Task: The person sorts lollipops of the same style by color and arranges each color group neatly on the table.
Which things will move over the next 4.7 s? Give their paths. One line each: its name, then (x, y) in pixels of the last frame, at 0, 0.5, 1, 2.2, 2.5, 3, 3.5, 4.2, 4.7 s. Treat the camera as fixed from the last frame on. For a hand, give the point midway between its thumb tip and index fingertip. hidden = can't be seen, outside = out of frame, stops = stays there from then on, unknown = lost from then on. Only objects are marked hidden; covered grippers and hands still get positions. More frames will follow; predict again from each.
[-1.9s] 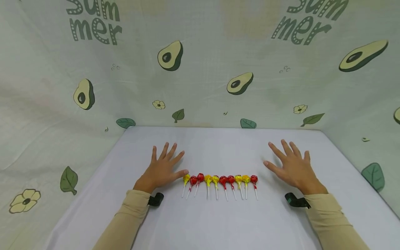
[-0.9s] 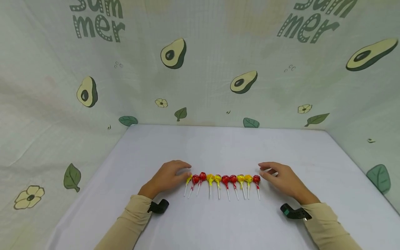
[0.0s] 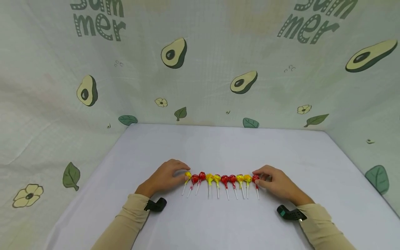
red lollipop: (256, 180) (256, 180) (258, 180) (261, 168) (255, 159) (245, 149) (242, 145) (231, 141) (229, 140)
right hand: (256, 181) (258, 181) (261, 181) (263, 167) (258, 157) (247, 146) (243, 143) (232, 140) (230, 138)

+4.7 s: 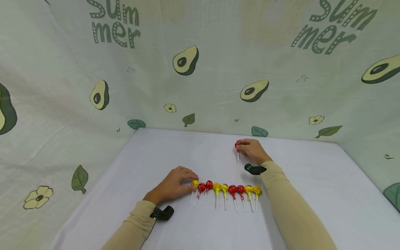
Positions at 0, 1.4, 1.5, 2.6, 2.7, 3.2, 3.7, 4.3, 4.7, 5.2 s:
right hand: (239, 145) (238, 144) (238, 144) (239, 145) (239, 145) (246, 144) (251, 148) (258, 163) (264, 176) (263, 185)

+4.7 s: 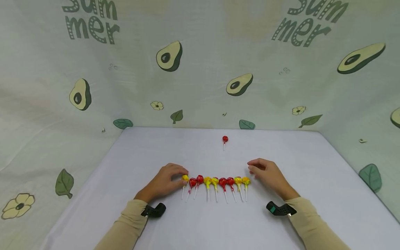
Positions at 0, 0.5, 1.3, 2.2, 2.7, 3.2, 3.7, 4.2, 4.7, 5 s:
yellow lollipop: (186, 179) (184, 177) (189, 168) (210, 156) (216, 155) (218, 153) (220, 154) stops
left hand: (187, 181) (186, 178) (192, 168) (214, 155) (220, 154) (222, 153) (224, 153) stops
right hand: (251, 167) (251, 177) (249, 178) (249, 182) stops

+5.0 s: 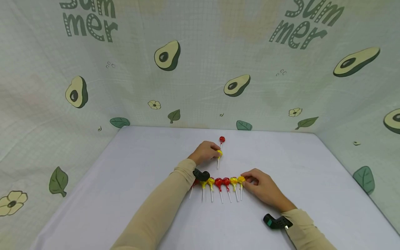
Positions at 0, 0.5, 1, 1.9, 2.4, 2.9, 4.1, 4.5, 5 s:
left hand: (222, 154) (223, 153) (225, 153) (225, 153) (224, 153) (225, 153) (220, 151) (212, 159) (203, 166)

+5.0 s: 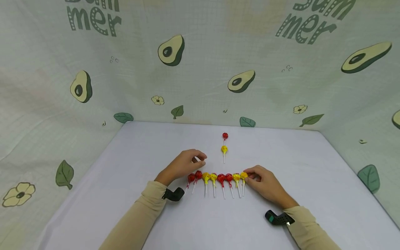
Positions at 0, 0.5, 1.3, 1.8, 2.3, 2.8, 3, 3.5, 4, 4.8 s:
yellow lollipop: (244, 177) (244, 177) (248, 173) (247, 168) (244, 158) (237, 151) (235, 150) (233, 150) stops
left hand: (206, 163) (197, 168) (192, 173) (194, 177) stops
right hand: (247, 178) (247, 178) (251, 175) (251, 169) (247, 157) (240, 151) (238, 150) (236, 149) stops

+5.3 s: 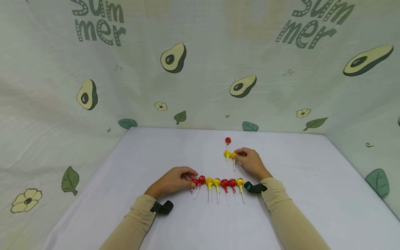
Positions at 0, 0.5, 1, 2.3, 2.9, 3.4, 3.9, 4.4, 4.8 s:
red lollipop: (194, 183) (194, 183) (194, 182) (195, 168) (207, 150) (214, 144) (218, 142) (221, 141) (222, 142)
left hand: (197, 183) (197, 183) (197, 184) (198, 168) (210, 149) (216, 142) (220, 141) (223, 140) (224, 141)
right hand: (236, 156) (237, 157) (239, 157) (243, 184) stops

